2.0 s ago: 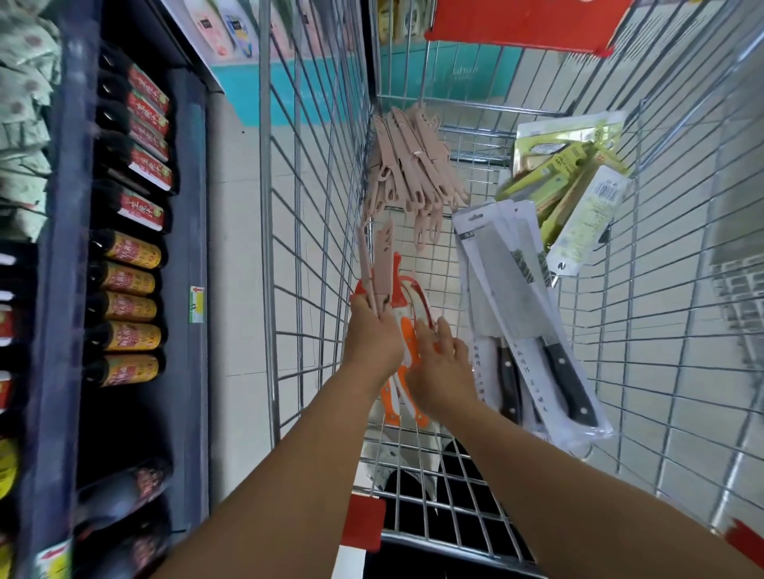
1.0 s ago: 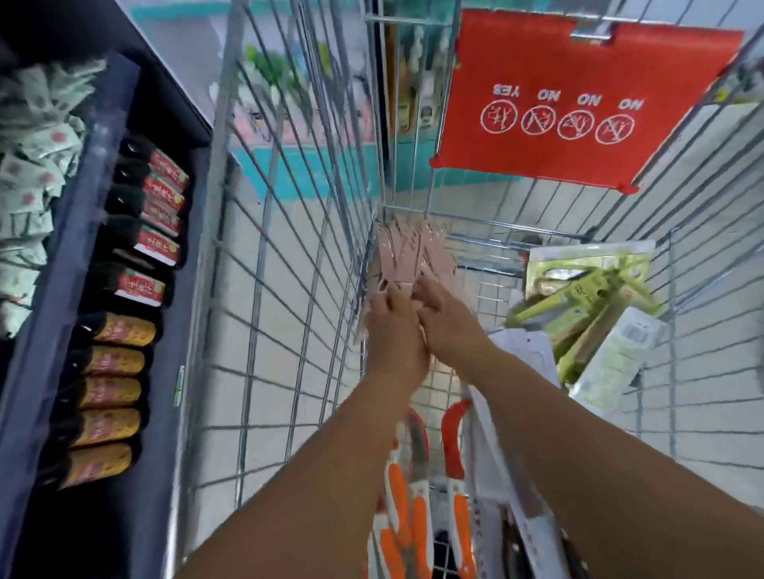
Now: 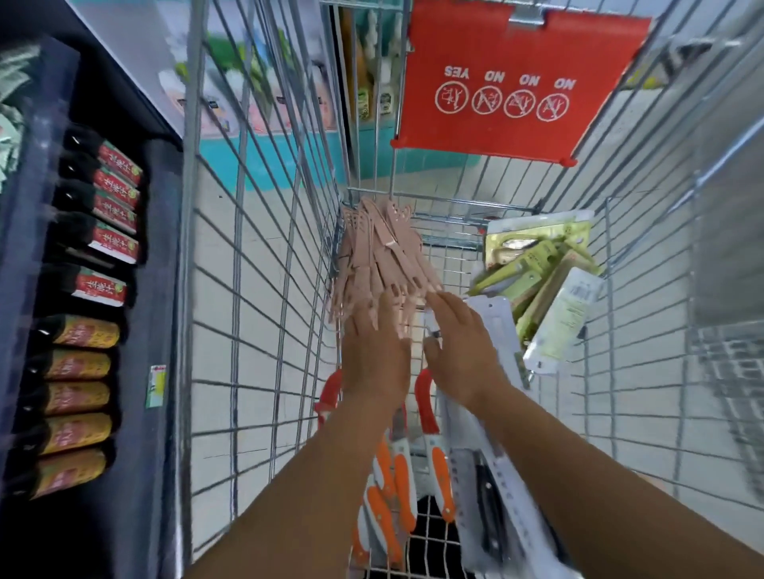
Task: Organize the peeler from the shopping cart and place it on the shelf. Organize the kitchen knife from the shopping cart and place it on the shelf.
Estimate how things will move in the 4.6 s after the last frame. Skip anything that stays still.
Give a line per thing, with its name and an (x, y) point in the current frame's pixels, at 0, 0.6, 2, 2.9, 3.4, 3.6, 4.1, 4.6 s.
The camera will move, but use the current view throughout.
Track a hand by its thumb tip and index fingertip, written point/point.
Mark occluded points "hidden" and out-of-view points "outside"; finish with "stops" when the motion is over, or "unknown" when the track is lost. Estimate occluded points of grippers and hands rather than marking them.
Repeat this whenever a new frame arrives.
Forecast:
packaged black-handled kitchen knife: (495, 442) (489, 404) (491, 444) hidden hidden hidden hidden hidden
packaged black-handled kitchen knife: hidden (519, 389) (571, 440) hidden hidden hidden hidden hidden
left hand: (402, 331)/(382, 282) (522, 462)/(481, 420) (469, 442)/(456, 408) unknown
right hand: (431, 339)/(431, 292) (514, 453)/(526, 406) (559, 482)/(571, 475) unknown

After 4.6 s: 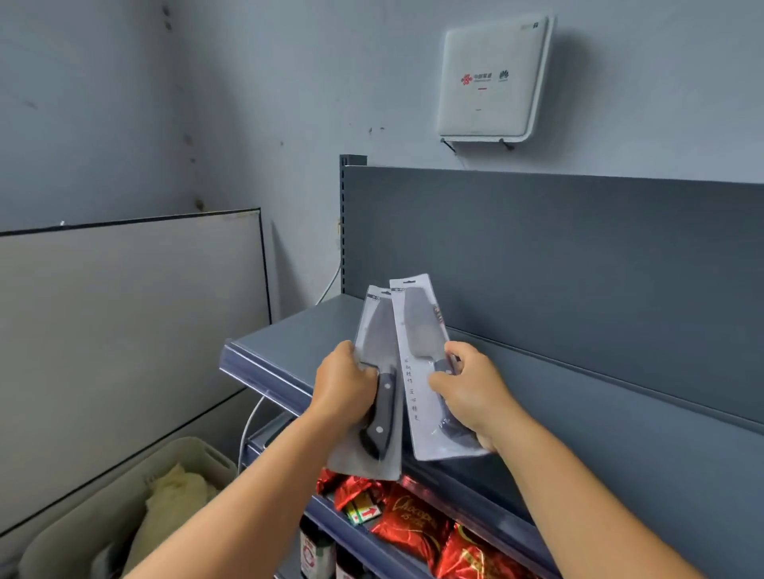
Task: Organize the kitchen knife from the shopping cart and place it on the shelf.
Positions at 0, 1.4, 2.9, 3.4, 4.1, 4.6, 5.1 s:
packaged black-handled kitchen knife: (376, 372) (318, 354) stops
packaged black-handled kitchen knife: (430, 364) (368, 338) stops
left hand: (364, 366)/(363, 365) (381, 355)/(389, 320) unknown
right hand: (437, 378)/(430, 363) (396, 368)/(425, 339) unknown

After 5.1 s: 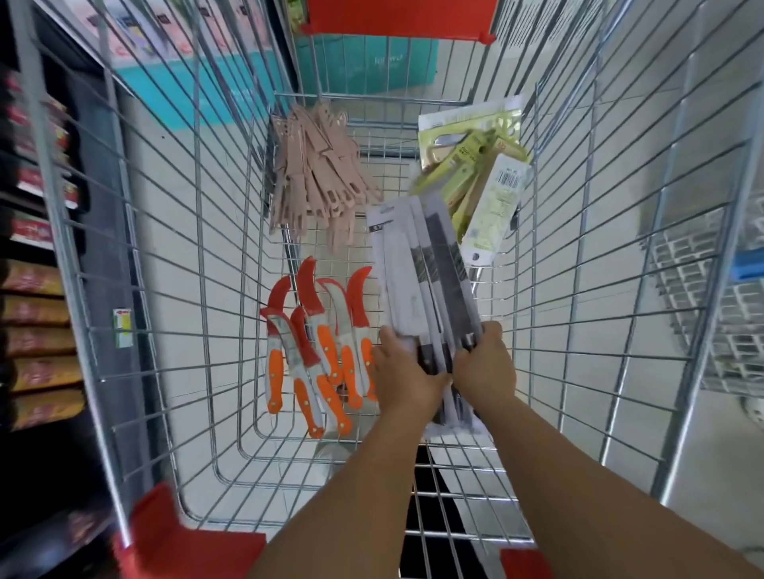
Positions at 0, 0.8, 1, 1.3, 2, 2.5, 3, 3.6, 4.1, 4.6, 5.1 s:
packaged black-handled kitchen knife: (406, 304) (362, 272) (310, 299) (82, 363) hidden hidden hidden hidden hidden hidden hidden
packaged black-handled kitchen knife: (454, 298) (446, 265) (432, 266) (314, 252) hidden hidden hidden hidden hidden hidden hidden
left hand: (452, 368)/(385, 324) (405, 368)/(308, 269) (368, 426)/(209, 302) outside unknown
right hand: (470, 353)/(473, 339) (459, 318)/(507, 233) (445, 352)/(475, 244) (294, 449)/(251, 245) unknown

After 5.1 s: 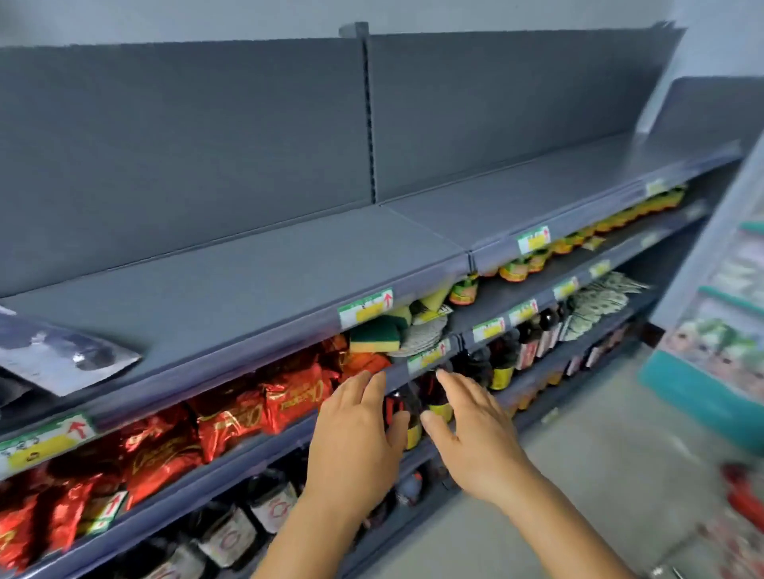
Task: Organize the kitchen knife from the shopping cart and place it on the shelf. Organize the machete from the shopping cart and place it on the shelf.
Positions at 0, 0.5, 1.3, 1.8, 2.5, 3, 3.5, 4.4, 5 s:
packaged black-handled kitchen knife: hidden outside outside outside outside outside outside outside (593, 346)
orange-handled curved knife with silver blade: hidden hidden hidden outside outside outside outside outside (590, 351)
orange-handled curved knife with red guard: hidden hidden outside outside outside outside outside outside (607, 324)
left hand: (408, 402)/(387, 357) (708, 524)/(670, 474) outside outside outside outside outside outside (596, 377)/(611, 376)
right hand: (425, 400)/(438, 357) (743, 527)/(740, 502) outside outside outside outside outside outside (651, 378)/(629, 314)

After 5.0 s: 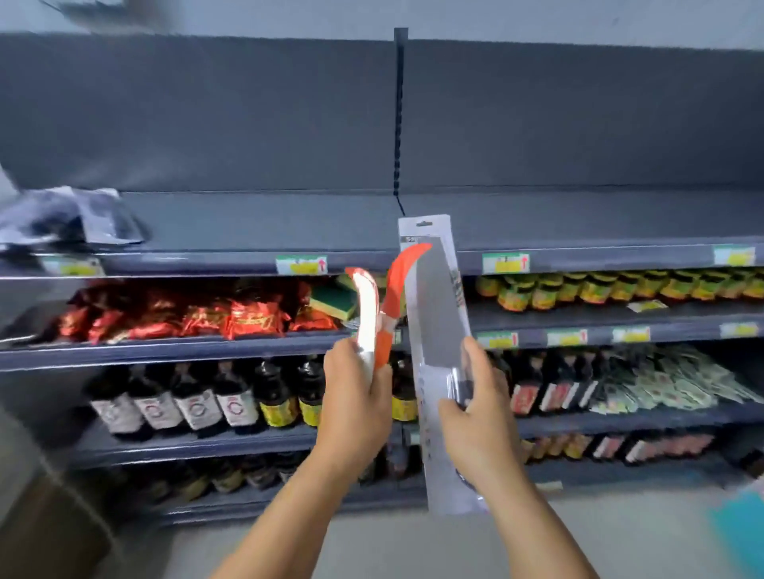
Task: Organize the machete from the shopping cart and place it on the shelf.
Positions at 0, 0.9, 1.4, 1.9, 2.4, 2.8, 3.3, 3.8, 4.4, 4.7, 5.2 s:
packaged black-handled kitchen knife: (442, 356) (172, 229) (176, 240) (169, 235) stops
orange-handled curved knife with silver blade: (366, 331) (36, 194) (72, 184) (158, 178) (283, 204) (287, 215) (285, 204) (274, 224) stops
orange-handled curved knife with red guard: (390, 314) (60, 178) (91, 171) (177, 170) (300, 193) (301, 220) (302, 207) (299, 214) stops
left hand: (383, 362)/(377, 360) (50, 213)/(40, 215) (83, 198)/(75, 196) (166, 187)/(159, 188) (285, 203)/(285, 218) (290, 218)/(276, 208) (294, 200)/(287, 191) (347, 266)/(357, 245) (517, 519)/(531, 476) outside outside
right hand: (451, 394)/(465, 331) (136, 232)/(133, 209) (139, 218)/(145, 218) (176, 180)/(163, 193) (285, 195)/(288, 208) (297, 207)/(301, 209) (302, 207)/(313, 203) (357, 270)/(386, 253) (545, 561)/(592, 568) outside outside

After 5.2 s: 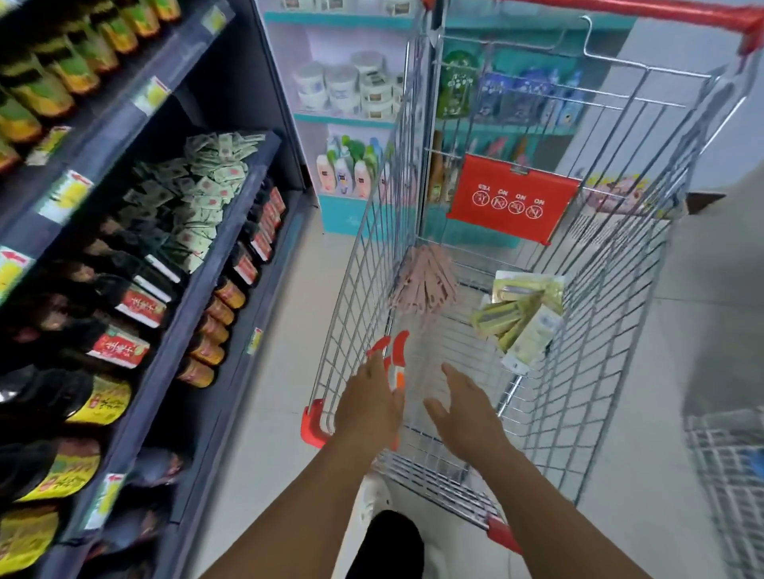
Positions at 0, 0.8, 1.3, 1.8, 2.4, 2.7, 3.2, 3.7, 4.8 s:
pair of orange-handled curved knives: (355, 405) (373, 372) (384, 375) (402, 364) (348, 272) (16, 252) hidden hidden hidden
pair of orange-handled curved knives: (398, 364) (395, 371) (417, 374) (427, 373) (410, 280) (205, 246) hidden hidden hidden
left hand: (401, 383)/(381, 347) (384, 402)/(360, 377) (391, 403)/(368, 383) (405, 390)/(387, 379) (362, 305)/(356, 307) (104, 306)/(102, 325) unknown
right hand: (426, 394)/(444, 358) (383, 409)/(396, 367) (417, 394)/(420, 360) (429, 389)/(437, 373) (392, 306)/(410, 259) (188, 296)/(202, 206) unknown

